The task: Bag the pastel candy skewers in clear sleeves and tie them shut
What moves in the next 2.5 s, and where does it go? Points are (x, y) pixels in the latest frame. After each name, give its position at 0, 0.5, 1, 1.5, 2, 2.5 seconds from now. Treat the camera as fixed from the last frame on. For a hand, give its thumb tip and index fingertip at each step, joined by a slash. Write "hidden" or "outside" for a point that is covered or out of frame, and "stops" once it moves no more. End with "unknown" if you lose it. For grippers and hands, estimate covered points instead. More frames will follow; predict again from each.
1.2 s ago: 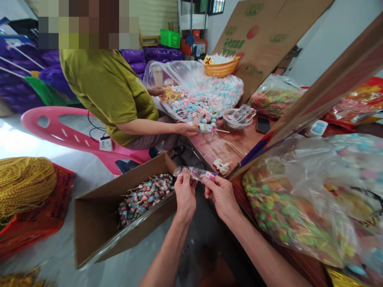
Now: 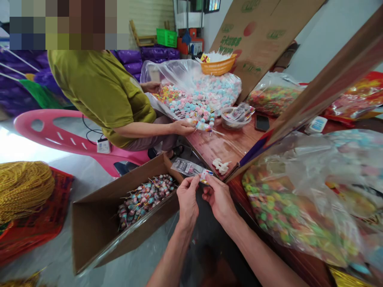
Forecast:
clear printed plastic sleeve: (191, 170) (193, 171) (195, 169) (193, 172) (188, 182) (196, 174)
right hand: (204, 175)/(203, 176) (202, 173)/(197, 175) (212, 166)/(194, 170) (213, 169)/(199, 177) (205, 174)/(196, 183) (212, 170)/(203, 175)

